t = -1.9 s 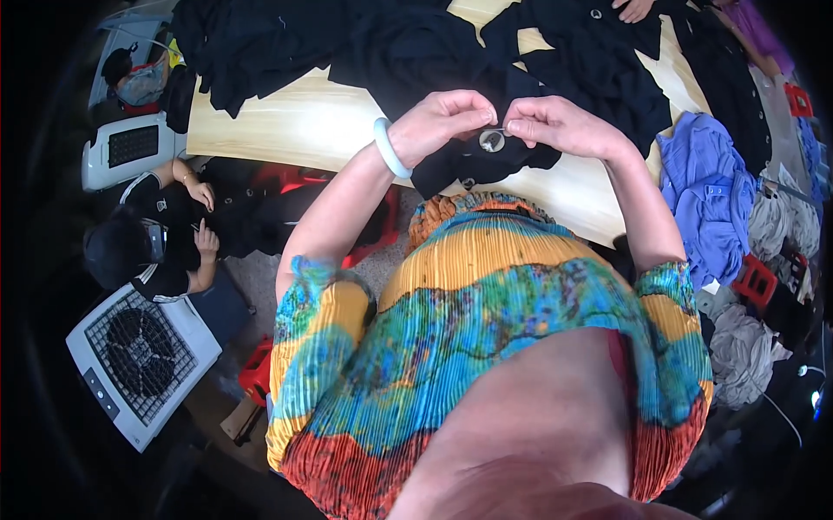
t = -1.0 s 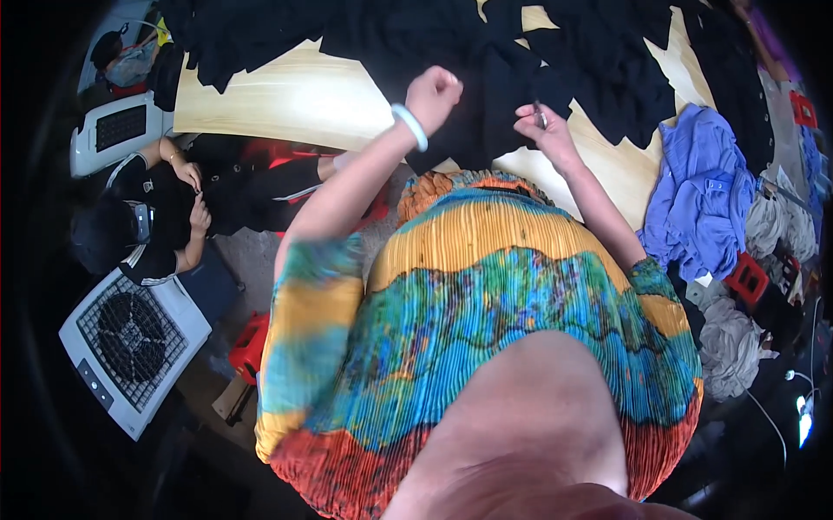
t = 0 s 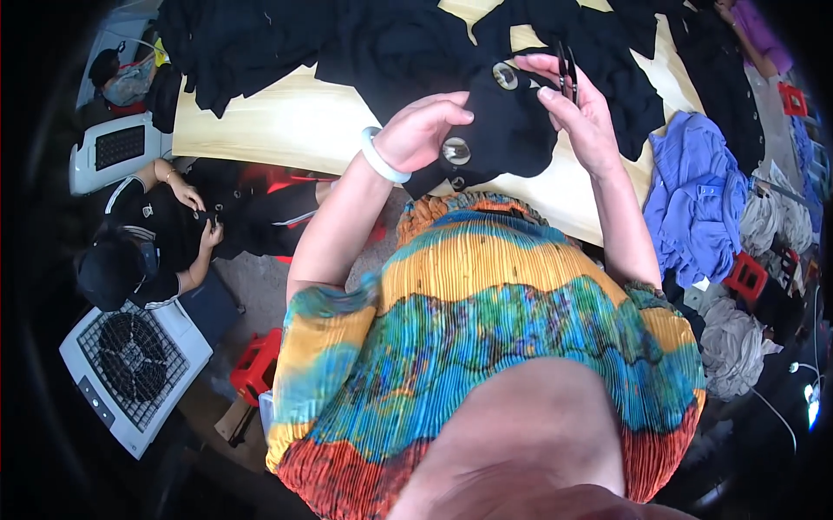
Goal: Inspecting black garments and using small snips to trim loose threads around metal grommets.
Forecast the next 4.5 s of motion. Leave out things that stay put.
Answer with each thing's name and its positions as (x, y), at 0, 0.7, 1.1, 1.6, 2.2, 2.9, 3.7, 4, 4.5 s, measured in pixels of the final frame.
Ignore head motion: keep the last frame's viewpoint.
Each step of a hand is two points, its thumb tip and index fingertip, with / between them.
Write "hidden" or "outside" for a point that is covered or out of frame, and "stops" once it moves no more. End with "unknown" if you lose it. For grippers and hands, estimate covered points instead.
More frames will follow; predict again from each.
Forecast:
black garment with large buttons: (462, 81) (475, 93) (478, 96) (461, 74) (476, 67) (485, 67) (481, 69) (481, 68) (476, 73)
small metal thread snips: (568, 73) (576, 39) (542, 93) (507, 104) (519, 113) (535, 126) (533, 99) (525, 120) (539, 56)
left hand: (466, 112)/(494, 105) (475, 108)/(496, 78) (474, 80)/(483, 56) (472, 86)/(475, 88) (475, 98)/(491, 79) (479, 111)/(486, 81) (470, 105)/(482, 75) (471, 107)/(481, 79) (473, 68)/(508, 86)
right hand: (543, 89)/(532, 61) (549, 52)/(546, 30) (497, 95)/(516, 80) (506, 105)/(506, 97) (552, 105)/(554, 89) (515, 133)/(521, 116) (525, 113)/(528, 102) (510, 125)/(518, 108) (527, 73)/(530, 49)

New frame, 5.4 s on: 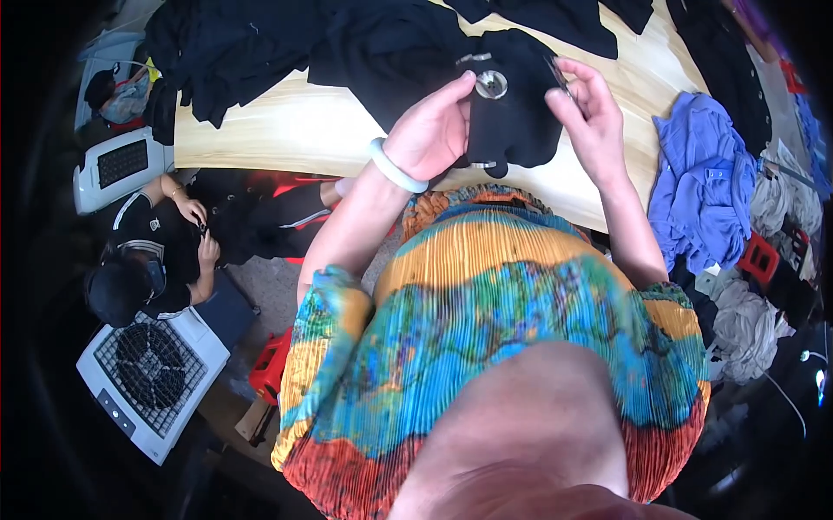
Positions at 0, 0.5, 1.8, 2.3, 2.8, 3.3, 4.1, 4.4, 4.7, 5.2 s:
small metal thread snips: (561, 81) (531, 105) (524, 122) (536, 94) (509, 125) (514, 127) (568, 33) (541, 44) (559, 90) (538, 115)
left hand: (474, 77)/(502, 82) (478, 81)/(498, 86) (478, 115)/(486, 80) (468, 105)/(478, 65) (471, 113)/(485, 75) (477, 113)/(488, 76) (466, 83)/(514, 107) (451, 70)/(511, 89) (443, 62)/(505, 82) (493, 99)/(497, 101)
right hand: (546, 95)/(556, 66) (515, 110)/(522, 100) (519, 139)/(517, 126) (537, 126)/(534, 110) (513, 143)/(507, 136) (505, 138)/(506, 131) (539, 47)/(544, 29) (522, 52)/(524, 34) (533, 87)/(528, 61) (513, 126)/(512, 94)

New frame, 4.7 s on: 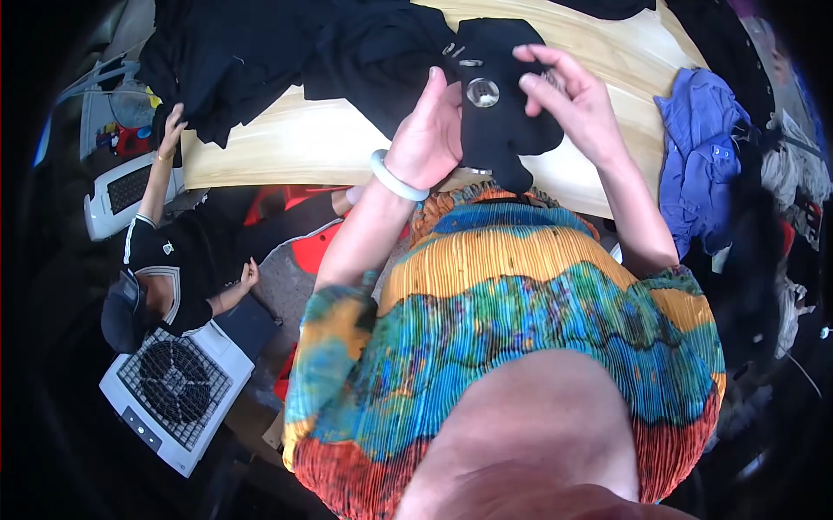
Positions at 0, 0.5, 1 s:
small metal thread snips: (551, 81) (532, 108) (571, 96)
left hand: (431, 65)/(496, 78) (485, 97)/(490, 99) (464, 115)/(487, 95)
right hand: (523, 81)/(516, 54) (507, 122)/(503, 90) (535, 98)/(535, 89)

